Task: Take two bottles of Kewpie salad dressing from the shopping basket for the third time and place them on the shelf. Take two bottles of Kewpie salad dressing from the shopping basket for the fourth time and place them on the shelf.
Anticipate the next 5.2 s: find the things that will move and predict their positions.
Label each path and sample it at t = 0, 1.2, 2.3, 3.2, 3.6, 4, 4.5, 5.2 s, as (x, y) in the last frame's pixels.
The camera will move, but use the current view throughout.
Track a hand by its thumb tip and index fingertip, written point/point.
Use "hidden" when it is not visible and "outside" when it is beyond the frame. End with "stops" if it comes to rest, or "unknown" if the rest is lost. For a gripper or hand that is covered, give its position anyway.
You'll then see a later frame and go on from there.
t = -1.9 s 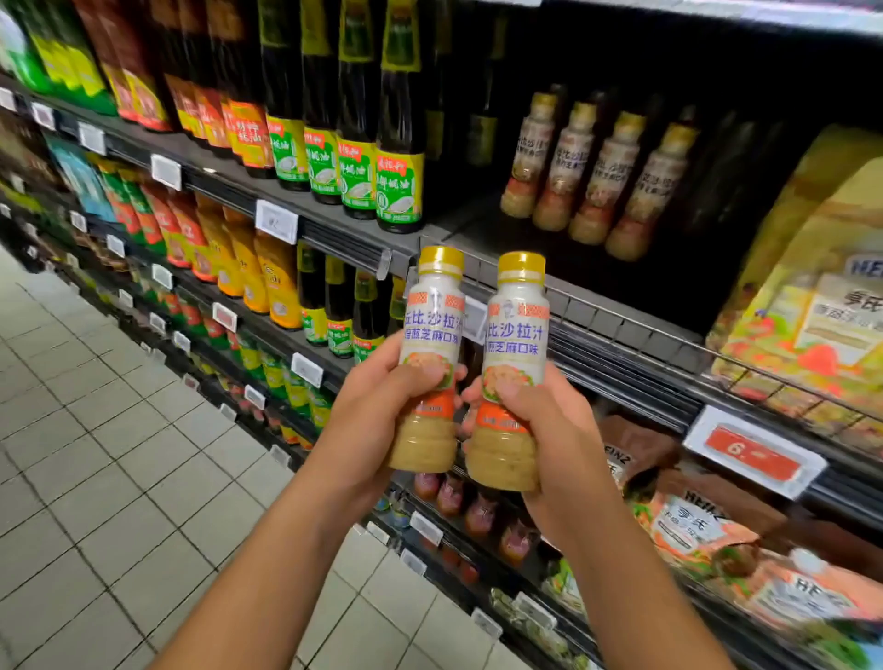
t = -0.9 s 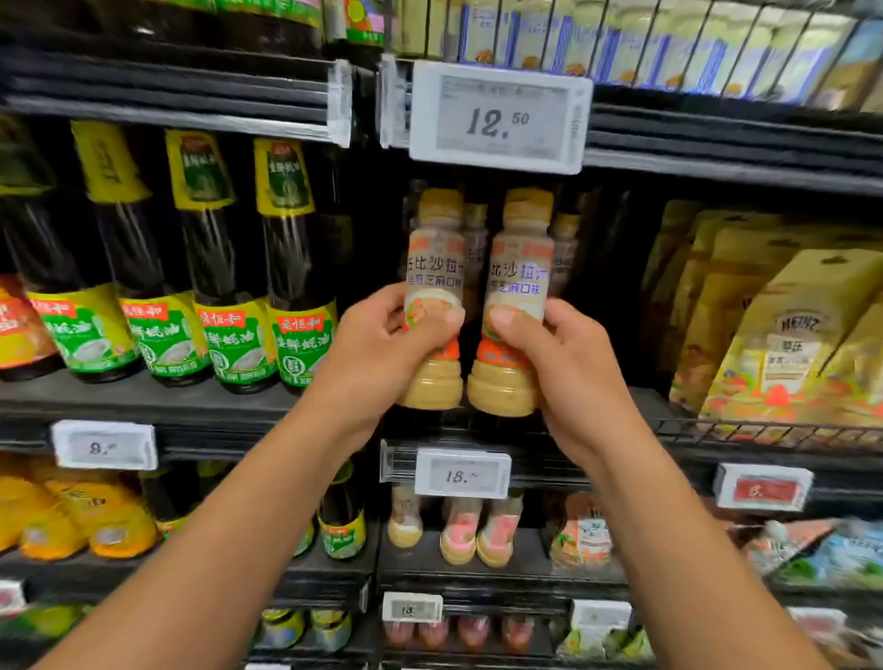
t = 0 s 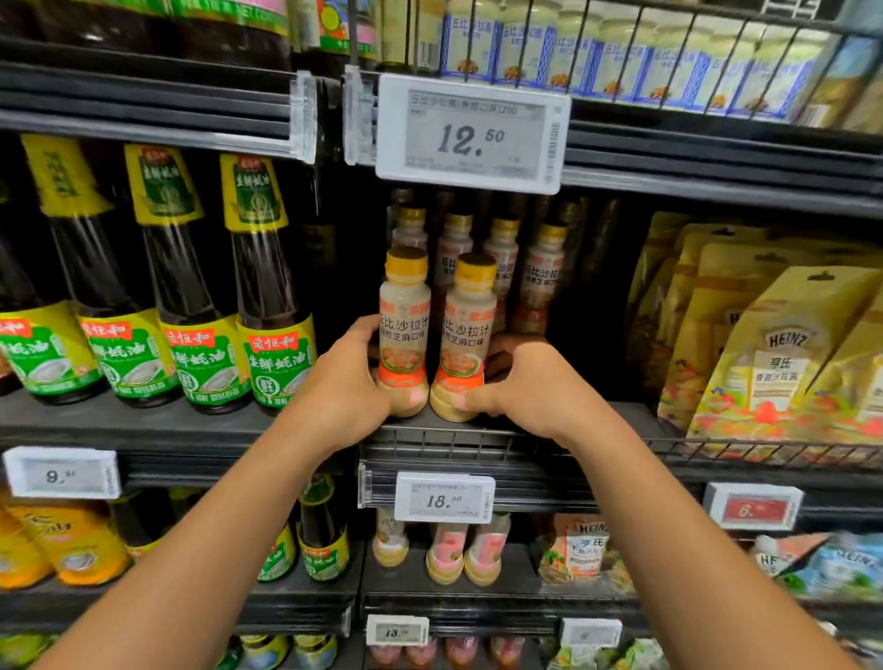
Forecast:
yellow-capped Kewpie sesame dressing bottle: (403, 332) (406, 285) (408, 280) (408, 280) hidden hidden hidden hidden
yellow-capped Kewpie sesame dressing bottle: (464, 338) (452, 294) (456, 291) (456, 291) hidden hidden hidden hidden
left hand: (428, 396)/(398, 318) (424, 331)/(395, 296) (472, 338)/(463, 304) (700, 459)/(719, 444) outside outside outside outside
right hand: (441, 399)/(456, 368) (443, 342)/(453, 319) (486, 334)/(488, 335) (813, 553)/(806, 548) outside unknown

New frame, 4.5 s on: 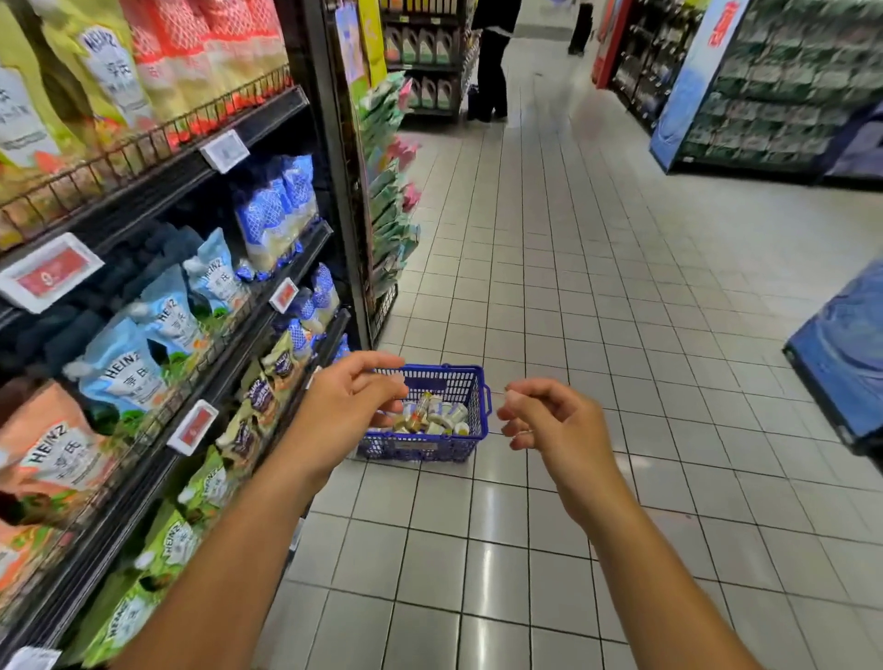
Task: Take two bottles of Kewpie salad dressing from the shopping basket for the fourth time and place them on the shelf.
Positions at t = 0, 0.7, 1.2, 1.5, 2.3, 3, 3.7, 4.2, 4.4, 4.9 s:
yellow-capped Kewpie sesame dressing bottle: hidden hidden (390, 412) (390, 412) (390, 412) (390, 412) (388, 411) (387, 418) (387, 417) (391, 363)
yellow-capped Kewpie sesame dressing bottle: hidden hidden (417, 411) (417, 411) (417, 411) (417, 411) (418, 410) (418, 424) (425, 420) (430, 360)
left hand: (395, 380)/(402, 363) (387, 285)/(394, 277) (372, 260)/(377, 254) (384, 262)/(387, 257) (387, 330)/(389, 329) (393, 405)/(391, 407) (399, 414)/(382, 415) (391, 416)/(391, 418) (391, 415)/(393, 418) (396, 365)/(397, 369)
right hand: (511, 393)/(506, 389) (461, 297)/(458, 296) (439, 268)/(436, 266) (443, 270)/(439, 266) (436, 338)/(432, 337) (414, 410)/(418, 411) (405, 420)/(413, 419) (413, 429)/(417, 429) (420, 417)/(424, 426) (423, 364)/(426, 370)

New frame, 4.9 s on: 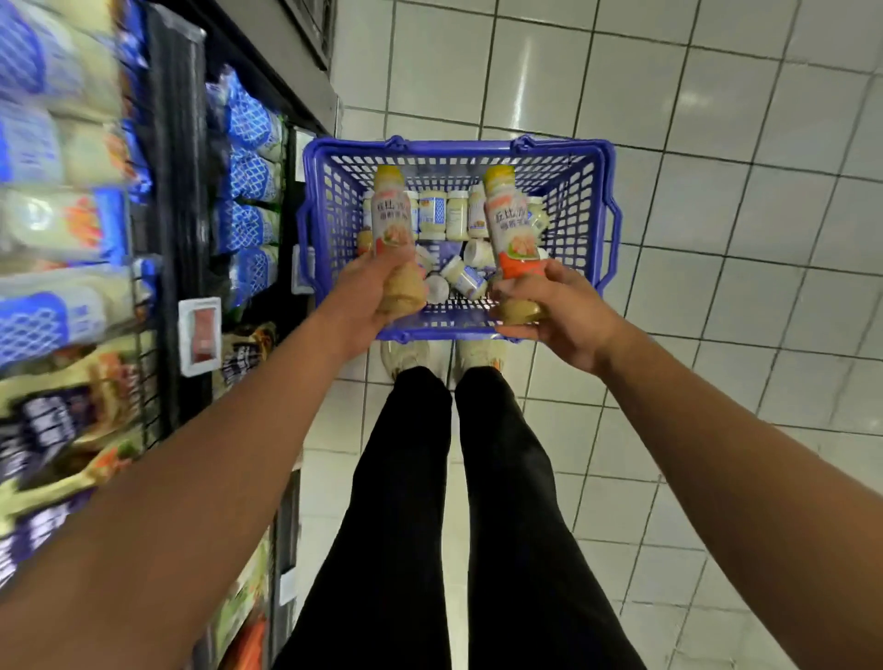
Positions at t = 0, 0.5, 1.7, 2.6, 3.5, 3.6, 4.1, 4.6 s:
yellow-capped Kewpie sesame dressing bottle: (396, 240) (374, 194) hidden hidden hidden hidden hidden hidden
yellow-capped Kewpie sesame dressing bottle: (513, 244) (687, 161) hidden hidden hidden hidden hidden hidden
left hand: (412, 252)/(414, 256) (466, 347)/(448, 266) unknown
right hand: (497, 287)/(497, 272) (585, 398)/(599, 236) unknown

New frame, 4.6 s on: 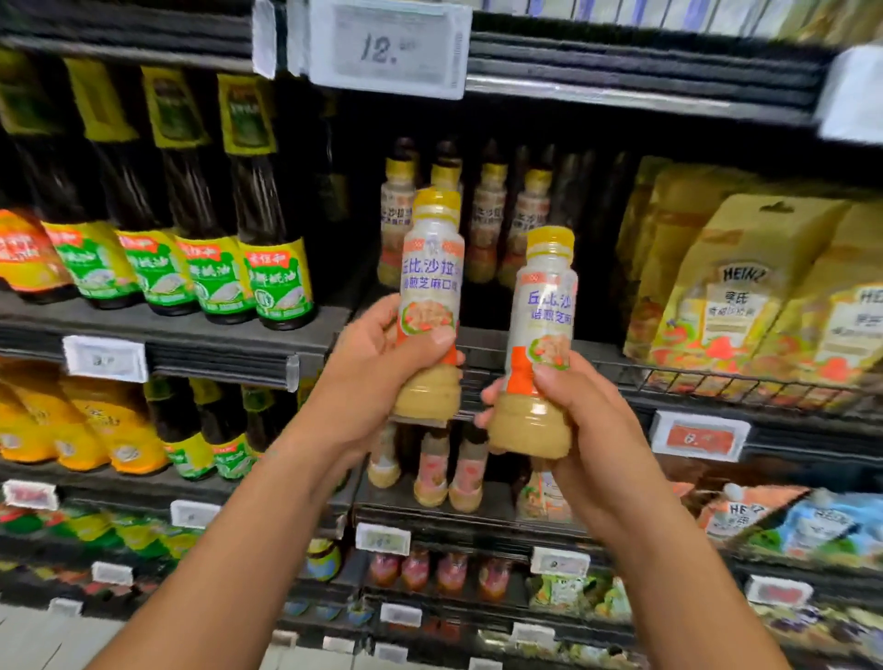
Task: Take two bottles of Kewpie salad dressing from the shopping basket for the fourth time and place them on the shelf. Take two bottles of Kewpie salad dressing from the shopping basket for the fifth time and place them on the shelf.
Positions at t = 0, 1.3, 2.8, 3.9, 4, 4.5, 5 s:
yellow-capped Kewpie sesame dressing bottle: (430, 304) (487, 274) (486, 239) (481, 227) (481, 227) hidden hidden
yellow-capped Kewpie sesame dressing bottle: (539, 343) (544, 286) (530, 245) (532, 245) (532, 245) (532, 245) hidden
left hand: (454, 341)/(446, 313) (503, 324)/(476, 277) (466, 269)/(461, 260) (560, 285)/(563, 289) (586, 310)/(590, 312) (796, 569)/(817, 570) outside
right hand: (532, 373)/(512, 364) (512, 330)/(542, 302) (511, 287)/(530, 264) (592, 297)/(596, 291) (615, 337)/(619, 329) outside outside

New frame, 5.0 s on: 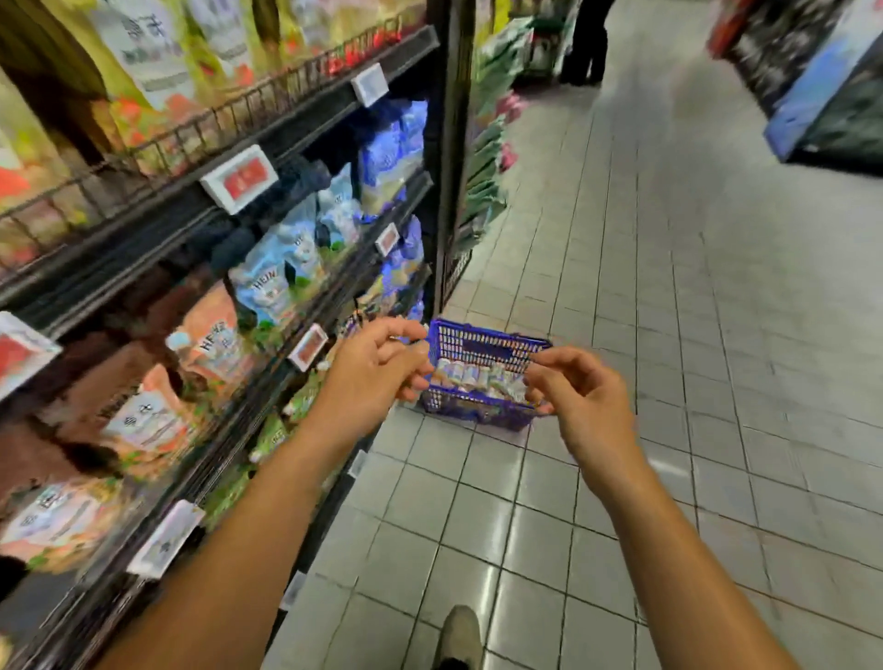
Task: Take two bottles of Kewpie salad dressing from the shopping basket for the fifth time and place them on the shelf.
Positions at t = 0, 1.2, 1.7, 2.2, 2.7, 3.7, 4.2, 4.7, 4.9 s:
yellow-capped Kewpie sesame dressing bottle: hidden hidden (431, 390) (431, 390) (431, 390) (431, 386) (451, 383) (480, 331) (485, 300)
yellow-capped Kewpie sesame dressing bottle: hidden hidden (451, 386) (451, 386) (451, 386) (447, 388) (462, 380) (503, 314) (511, 282)
left hand: (421, 348)/(427, 337) (466, 256)/(472, 251) (459, 246)/(466, 242) (462, 252)/(466, 251) (448, 312)/(450, 311) (439, 378)/(432, 370) (464, 373)/(457, 376) (493, 312)/(489, 321) (499, 275)/(495, 292)
right hand: (530, 370)/(533, 363) (547, 276)/(545, 270) (536, 265)/(533, 256) (524, 264)/(520, 260) (489, 321)/(488, 322) (448, 397)/(455, 394) (456, 380)/(458, 382) (496, 313)/(499, 325) (506, 287)/(509, 289)

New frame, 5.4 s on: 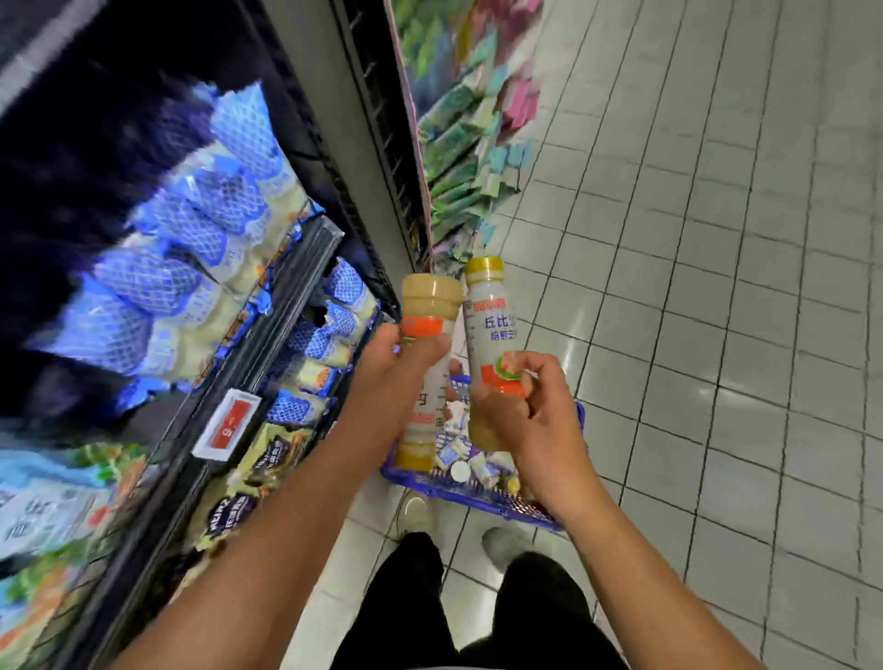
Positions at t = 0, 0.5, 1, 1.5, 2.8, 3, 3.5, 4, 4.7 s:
yellow-capped Kewpie sesame dressing bottle: (424, 373) (286, 515) outside hidden hidden hidden hidden hidden hidden
yellow-capped Kewpie sesame dressing bottle: (493, 352) (341, 481) outside hidden hidden hidden hidden hidden hidden
left hand: (450, 341)/(440, 343) (265, 499)/(269, 467) outside unknown
right hand: (473, 385)/(495, 364) (346, 558)/(368, 483) outside unknown

